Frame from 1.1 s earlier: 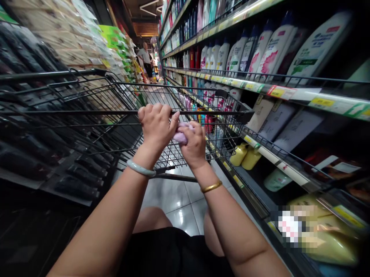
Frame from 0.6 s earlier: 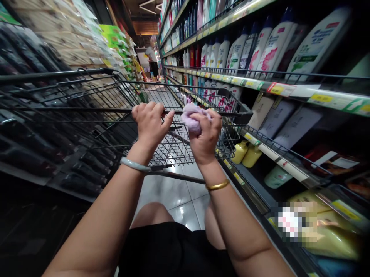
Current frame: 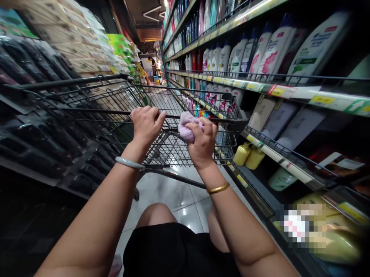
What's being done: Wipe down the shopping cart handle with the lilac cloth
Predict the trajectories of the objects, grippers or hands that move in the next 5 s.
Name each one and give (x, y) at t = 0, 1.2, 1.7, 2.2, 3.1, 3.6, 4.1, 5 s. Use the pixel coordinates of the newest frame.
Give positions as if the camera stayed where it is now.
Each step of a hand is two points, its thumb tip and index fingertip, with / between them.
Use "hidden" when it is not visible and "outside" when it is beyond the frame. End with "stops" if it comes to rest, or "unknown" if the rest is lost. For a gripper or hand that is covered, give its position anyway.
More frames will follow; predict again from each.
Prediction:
black wire shopping cart: (153, 127) (168, 119) (169, 121) (170, 122) (161, 124) (156, 121) (148, 117) (160, 119)
lilac cloth: (188, 126) hidden (187, 152) (176, 150) (186, 133) (196, 131) (192, 121) (196, 120)
left hand: (165, 113)/(158, 120) (204, 124)/(193, 129) (179, 119)/(174, 131) (178, 119)/(176, 123) (171, 125)/(166, 141) (165, 127)/(160, 144) (161, 128)/(157, 144) (164, 128)/(157, 145)
right hand: (188, 134)/(182, 128) (169, 146)/(168, 141) (168, 158)/(169, 161) (176, 155)/(174, 147) (187, 140)/(186, 133) (193, 134)/(193, 129) (190, 126)/(188, 117) (191, 127)/(190, 120)

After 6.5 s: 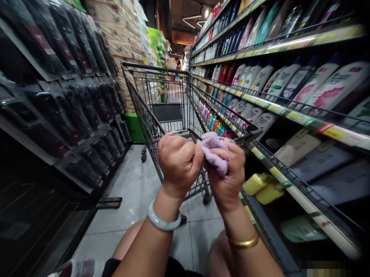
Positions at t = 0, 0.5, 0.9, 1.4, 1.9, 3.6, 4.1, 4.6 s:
black wire shopping cart: (178, 129) (187, 130) (189, 129) (193, 130) (185, 127) (184, 128) hidden hidden
lilac cloth: (215, 151) (220, 152) (199, 160) (191, 158) hidden (207, 153) (200, 159) hidden
left hand: (200, 145)/(196, 158) (188, 142)/(188, 152) (177, 142)/(170, 133) (199, 152)/(199, 136) (207, 143)/(205, 135) (197, 138)/(193, 134) unknown
right hand: (213, 158)/(216, 151) (215, 157)/(219, 152) (195, 166)/(195, 161) (186, 170)/(188, 163) (190, 166)/(190, 154) (204, 159)/(203, 153) (189, 167)/(188, 158) unknown

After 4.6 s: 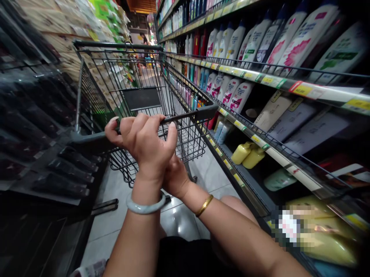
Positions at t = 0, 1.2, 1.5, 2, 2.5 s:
black wire shopping cart: hidden (152, 122) (150, 120) (158, 115) (160, 117)
lilac cloth: hidden (155, 171) (161, 166) (168, 165) (168, 160)

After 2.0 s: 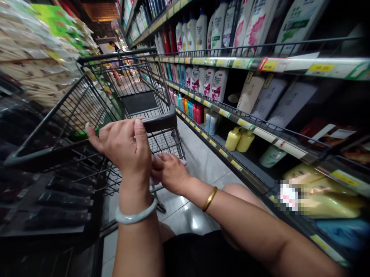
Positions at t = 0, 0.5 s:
left hand: (140, 120)/(147, 122) (148, 120)/(146, 123)

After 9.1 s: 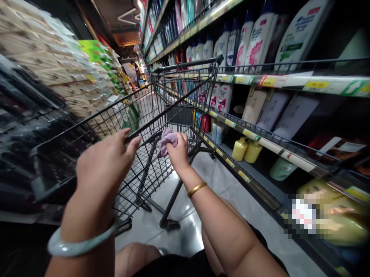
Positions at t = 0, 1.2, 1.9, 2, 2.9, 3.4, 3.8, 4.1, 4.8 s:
black wire shopping cart: (147, 138) hidden (143, 145) (140, 147) (137, 149) (138, 147) (137, 146) (136, 146) (140, 146)
lilac cloth: (168, 141) (142, 143) (167, 131) (132, 152) (167, 137) (166, 144) (171, 142) (151, 152) hidden
right hand: (166, 143)/(166, 136) (143, 149)/(140, 140) (162, 136)/(160, 129) (137, 154)/(130, 147) (167, 143)/(165, 137) (166, 148)/(164, 143) (170, 145)/(168, 142) (155, 154)/(150, 150) unknown

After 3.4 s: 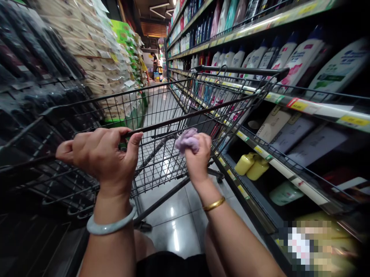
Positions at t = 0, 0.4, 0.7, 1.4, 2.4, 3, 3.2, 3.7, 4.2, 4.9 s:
black wire shopping cart: (163, 138) (162, 137) (164, 136) (167, 138) (161, 136) (156, 138) (154, 139) (155, 138) (157, 135) (156, 133)
lilac cloth: (187, 142) (193, 141) (173, 147) hidden (201, 140) (157, 173) (143, 184) (164, 165) (169, 163) (173, 165)
left hand: (141, 132)/(130, 135) (138, 133)/(124, 137) (154, 132)/(151, 121) (154, 134)/(152, 130) (156, 133)/(148, 125) (159, 136)/(153, 122) (156, 135)/(151, 122) (150, 131)/(144, 121) (169, 125)/(163, 115) (155, 124)/(143, 119)
right hand: (186, 146)/(186, 140) (190, 143)/(190, 140) (175, 150)/(173, 145) unknown

